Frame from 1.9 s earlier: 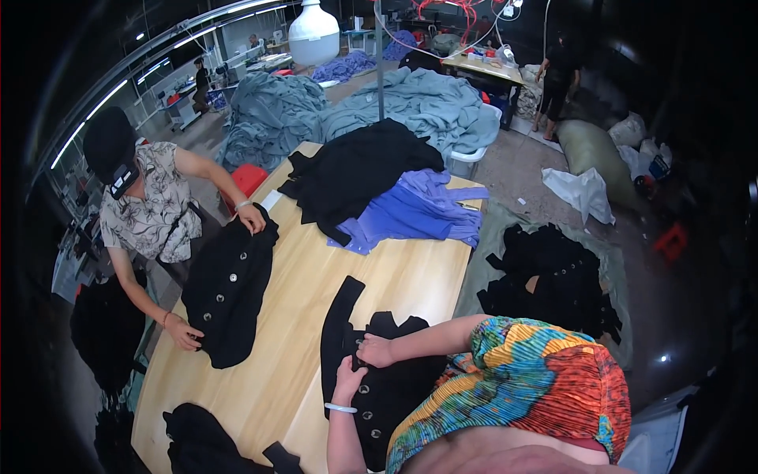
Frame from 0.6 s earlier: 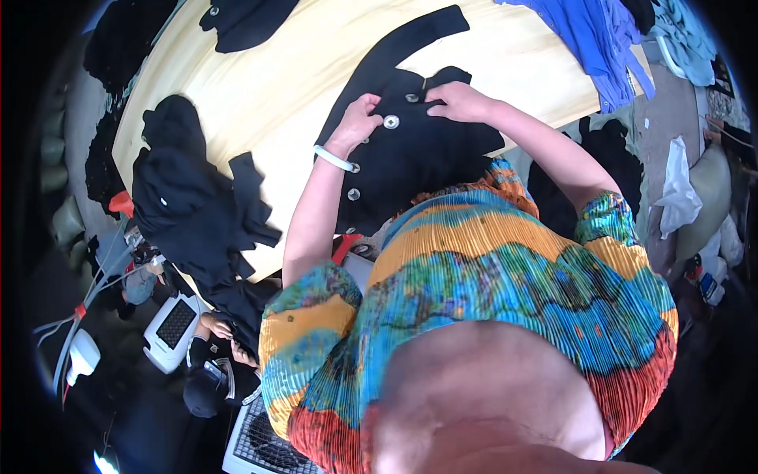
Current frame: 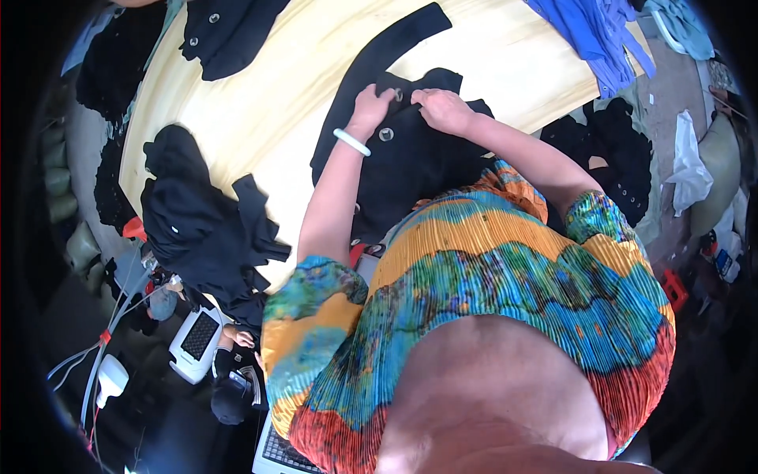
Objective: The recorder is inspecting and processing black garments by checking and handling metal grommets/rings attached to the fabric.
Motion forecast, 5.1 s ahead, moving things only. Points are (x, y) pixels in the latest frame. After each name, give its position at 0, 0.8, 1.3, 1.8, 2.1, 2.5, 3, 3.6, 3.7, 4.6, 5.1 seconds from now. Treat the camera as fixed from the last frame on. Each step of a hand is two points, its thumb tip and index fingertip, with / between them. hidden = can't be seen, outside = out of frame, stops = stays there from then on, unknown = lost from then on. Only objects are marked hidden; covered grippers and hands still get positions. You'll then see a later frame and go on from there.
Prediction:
black cardigan with metal buttons: (400, 152) (400, 148) (405, 154) (398, 171) (420, 152) (492, 195) (649, 286) (606, 159) stops
left hand: (393, 87)/(386, 87) (398, 105)/(400, 94) (397, 102)/(395, 99) (366, 93)/(376, 80) (400, 105)/(419, 92) (534, 228)/(544, 183) (620, 370)/(669, 281) (587, 406)/(637, 357) (537, 430)/(591, 388) (234, 428)/(168, 403) (292, 434)/(202, 412)
right hand: (424, 106)/(416, 102) (408, 97)/(410, 96) (415, 105)/(412, 103) (400, 106)/(414, 91) (373, 184)/(399, 130) (530, 200)/(531, 180) (671, 305)/(670, 307) (577, 230)/(589, 218) (575, 224)/(587, 212) (676, 142)/(684, 109) unknown

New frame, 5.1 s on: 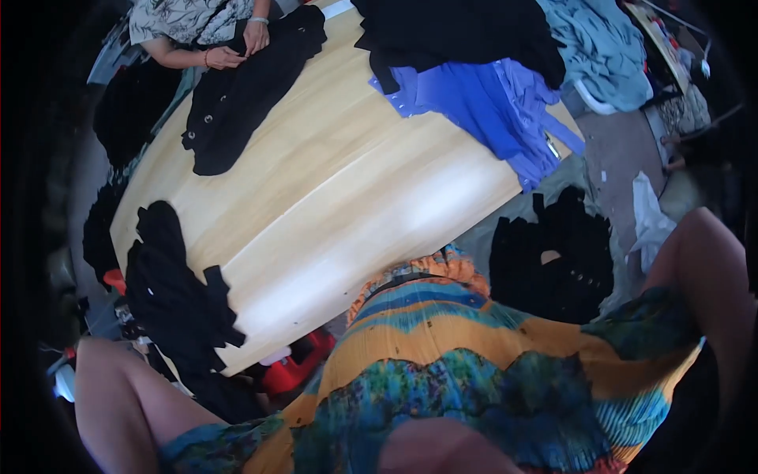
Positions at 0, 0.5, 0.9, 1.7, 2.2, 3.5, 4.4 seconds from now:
black cardigan with metal buttons: (456, 32) (456, 32) (456, 32) (466, 28) (443, 56) (326, 228) (335, 220)
left hand: (192, 390)/(143, 349) (257, 115)/(177, 38) unknown
right hand: (722, 243)/(723, 229) (728, 228)/(730, 205) (536, 21)/(554, 16) (505, 31)/(507, 24) (465, 94)/(451, 82) (373, 228)/(354, 205) (350, 209)/(344, 202)

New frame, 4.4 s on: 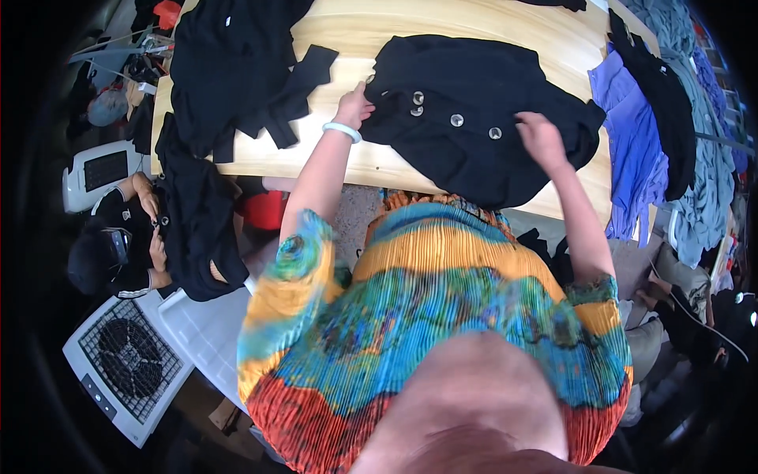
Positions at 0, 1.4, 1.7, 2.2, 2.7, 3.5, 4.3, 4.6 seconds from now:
black cardigan with metal buttons: (474, 116) (476, 98) (478, 102) (481, 108) (487, 110) (492, 116) stops
left hand: (362, 82)/(366, 92) outside (389, 12)/(393, 11) (396, 57)/(396, 56) (398, 72)/(402, 76) (434, 95)/(434, 92) (434, 109)/(432, 103) (433, 112)/(428, 108)
right hand: (523, 124)/(521, 115) (417, 118)/(411, 112) (403, 141)/(396, 131) (440, 158)/(434, 141) (407, 135)/(402, 127) (450, 104)/(452, 96) (442, 107)/(442, 104) (442, 109)/(442, 109)

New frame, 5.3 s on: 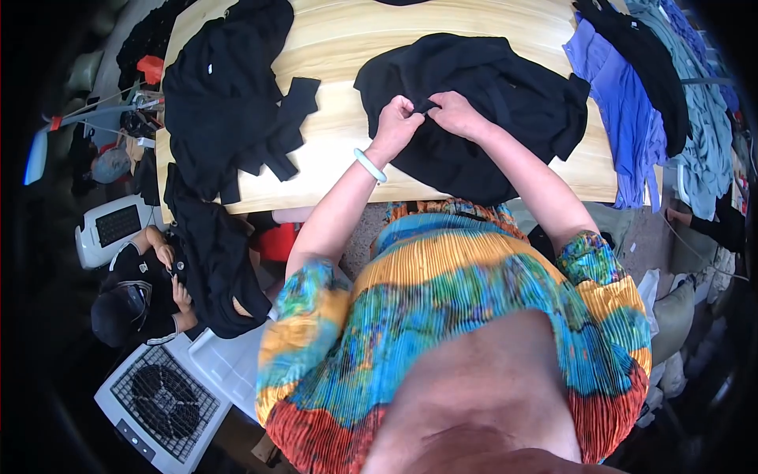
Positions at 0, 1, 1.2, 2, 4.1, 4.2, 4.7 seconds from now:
black cardigan with metal buttons: (474, 113) (476, 106) (470, 105) (459, 113) (458, 122) (460, 122) (470, 120)
left hand: (420, 117)/(412, 112) (375, 88)/(380, 80) (322, 48)/(329, 39) (310, 99)/(321, 77) (357, 154)/(370, 140) (352, 151)/(365, 137) (354, 144)/(361, 134)
right hand: (432, 111)/(426, 105) (400, 113)/(393, 110) (451, 146)/(447, 134) (513, 96)/(519, 73) (469, 89)/(494, 84) (471, 95)/(491, 88) (606, 86)/(603, 81)

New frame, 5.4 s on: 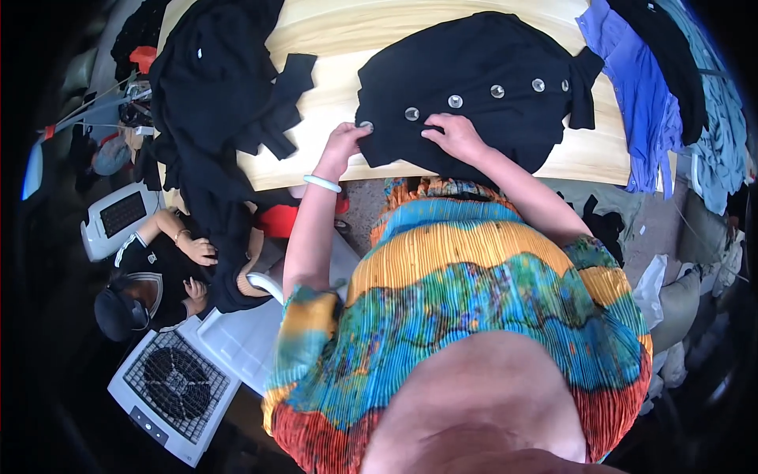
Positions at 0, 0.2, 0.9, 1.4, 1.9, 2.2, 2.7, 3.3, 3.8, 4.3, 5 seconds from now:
left hand: (367, 128)/(363, 125) (395, 108)/(388, 97) (423, 108)/(417, 101) (424, 102)/(417, 99) (423, 103)/(416, 100) (424, 100)/(420, 100) (426, 114)/(425, 97) (415, 105)/(421, 95) (409, 106)/(417, 97) (457, 104)/(446, 90) (455, 95)/(447, 86)
right hand: (426, 134)/(427, 123) (424, 138)/(425, 130) (433, 138)/(429, 132) (437, 121)/(432, 115) (431, 119)/(431, 110) (432, 114)/(435, 99) (437, 115)/(437, 111) (442, 110)/(438, 107) (440, 120)/(442, 111) (469, 122)/(466, 115) (465, 112)/(465, 105)

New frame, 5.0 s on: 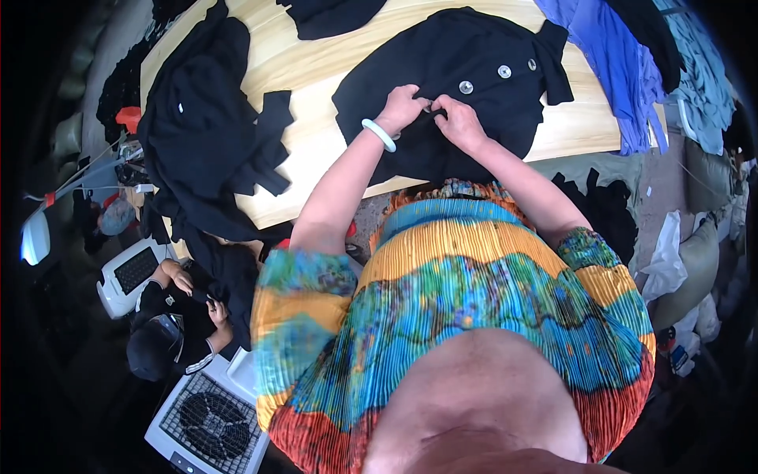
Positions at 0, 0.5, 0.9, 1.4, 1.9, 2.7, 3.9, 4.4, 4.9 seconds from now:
left hand: (428, 101)/(418, 94) (433, 116)/(428, 98) (426, 111)/(426, 103) (413, 104)/(414, 91) (402, 108)/(397, 91) (442, 96)/(431, 96) (427, 108)/(423, 99) (450, 93)/(437, 76) (460, 87)/(443, 80)
right hand: (440, 115)/(438, 108) (440, 114)/(444, 110) (443, 113)/(444, 111) (431, 113)/(427, 107) (453, 128)/(453, 123) (450, 111)/(449, 101) (442, 109)/(442, 107) (467, 120)/(466, 116) (470, 107)/(465, 100)

